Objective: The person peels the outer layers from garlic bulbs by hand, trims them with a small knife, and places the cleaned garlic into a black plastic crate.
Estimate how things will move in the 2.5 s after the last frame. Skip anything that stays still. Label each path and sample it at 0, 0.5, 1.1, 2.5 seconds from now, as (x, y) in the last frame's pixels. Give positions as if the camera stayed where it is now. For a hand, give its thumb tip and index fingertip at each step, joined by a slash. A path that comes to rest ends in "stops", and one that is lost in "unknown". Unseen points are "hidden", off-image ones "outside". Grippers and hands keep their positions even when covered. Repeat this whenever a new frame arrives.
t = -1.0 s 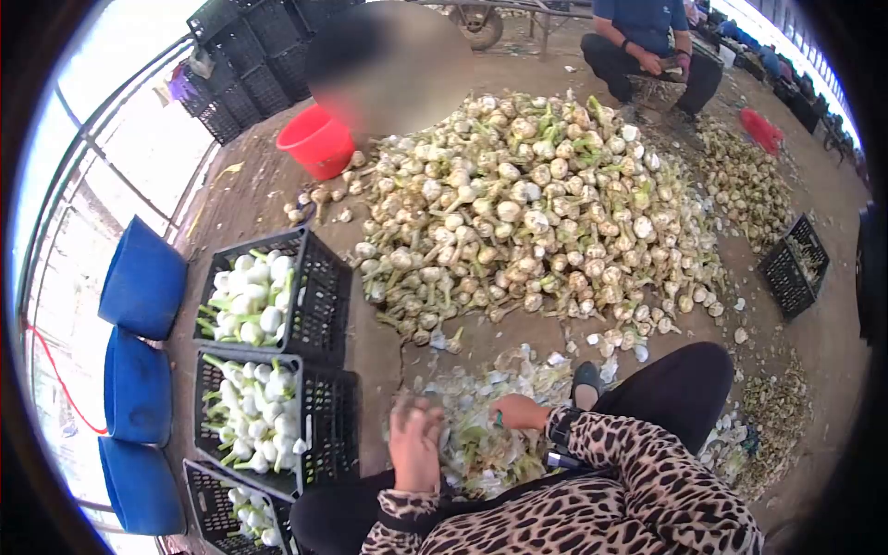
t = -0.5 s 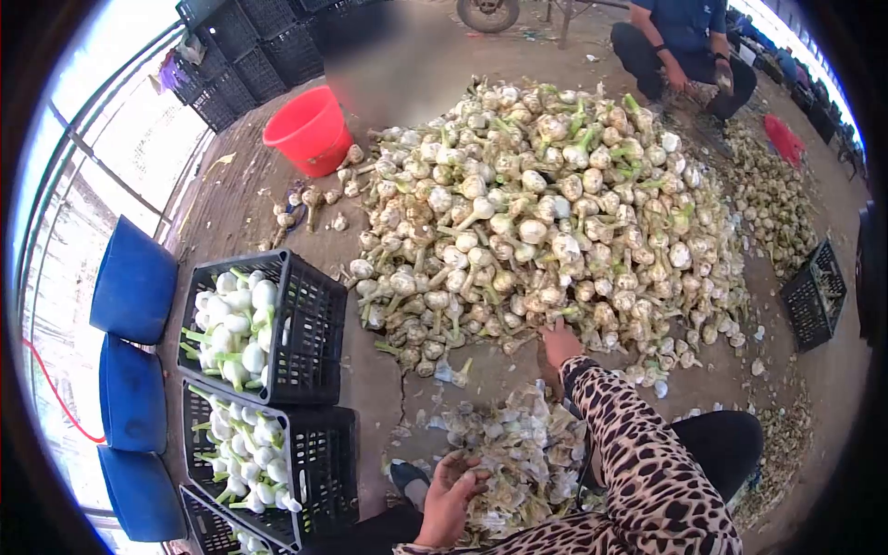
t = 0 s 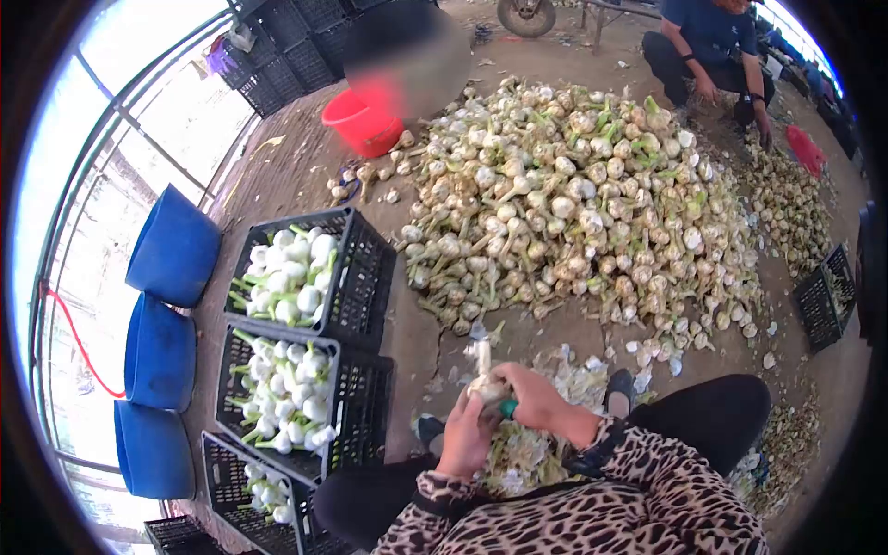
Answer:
garlic bulb with stalk: (486, 390) (490, 432) (491, 432) (484, 426)
small knife with teal handle: (508, 408) (517, 429) (532, 439) (525, 443)
left hand: (478, 397)/(483, 380) (503, 450)/(480, 418) (459, 428)/(486, 413) (481, 436)/(484, 409)
right hand: (498, 402)/(495, 373) (497, 423)/(500, 427) (508, 441)/(507, 424) (525, 438)/(520, 422)

